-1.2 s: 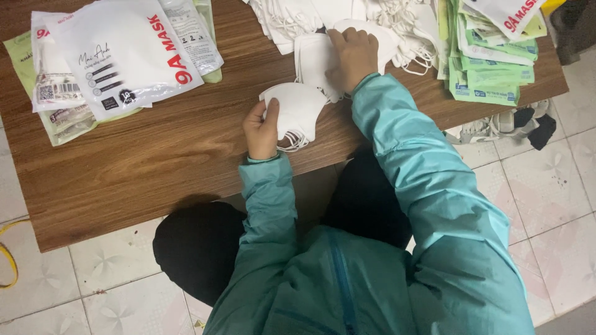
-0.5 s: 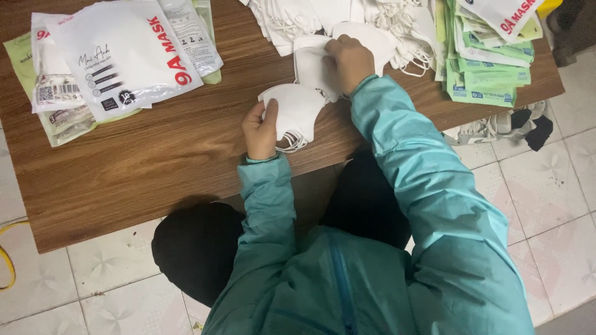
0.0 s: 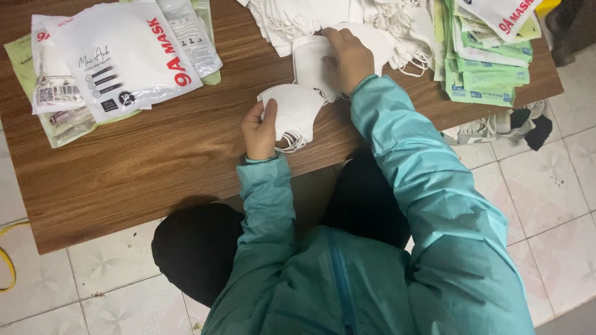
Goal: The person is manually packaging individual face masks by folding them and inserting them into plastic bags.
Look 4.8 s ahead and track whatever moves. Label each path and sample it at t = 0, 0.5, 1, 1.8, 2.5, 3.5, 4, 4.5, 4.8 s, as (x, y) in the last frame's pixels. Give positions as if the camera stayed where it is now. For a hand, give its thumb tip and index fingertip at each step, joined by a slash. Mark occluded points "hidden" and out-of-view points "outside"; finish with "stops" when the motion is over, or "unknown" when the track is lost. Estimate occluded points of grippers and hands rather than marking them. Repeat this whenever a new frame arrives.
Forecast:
white face mask: (311, 61) (313, 61) (316, 56) (293, 106) (294, 108) hidden hidden hidden hidden
white face mask: hidden hidden hidden (312, 58) (312, 58) (303, 83) (292, 108) stops
left hand: (273, 100)/(277, 99) (273, 101)/(277, 100) (273, 102)/(277, 99) (263, 98)/(276, 97) (271, 100)/(279, 99) (268, 100)/(276, 100) (271, 99)/(276, 99) (272, 105)/(252, 83) (273, 106)/(273, 96)
right hand: (329, 60)/(324, 32) (332, 68)/(330, 48) (334, 45)/(336, 37) (301, 94)/(303, 90) (318, 73)/(329, 37) (309, 61)/(314, 59) (291, 91)/(295, 87) (314, 76)/(324, 44) (316, 78)/(331, 43)

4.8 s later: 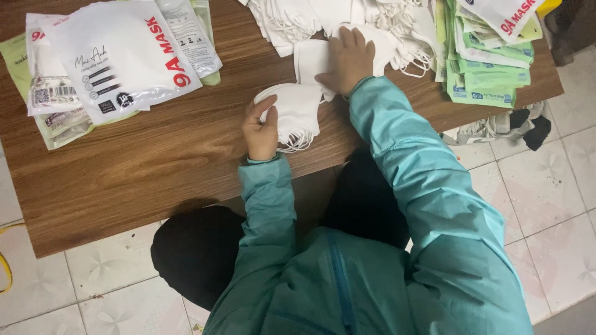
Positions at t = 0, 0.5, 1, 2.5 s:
stack of folded white masks: (292, 113) (292, 115) (293, 115) (295, 125)
white face mask: (312, 61) (312, 61) (312, 63) (311, 76)
right hand: (317, 79)/(332, 43) (318, 78)/(329, 48) (323, 74)/(329, 51) (309, 61)/(309, 60)

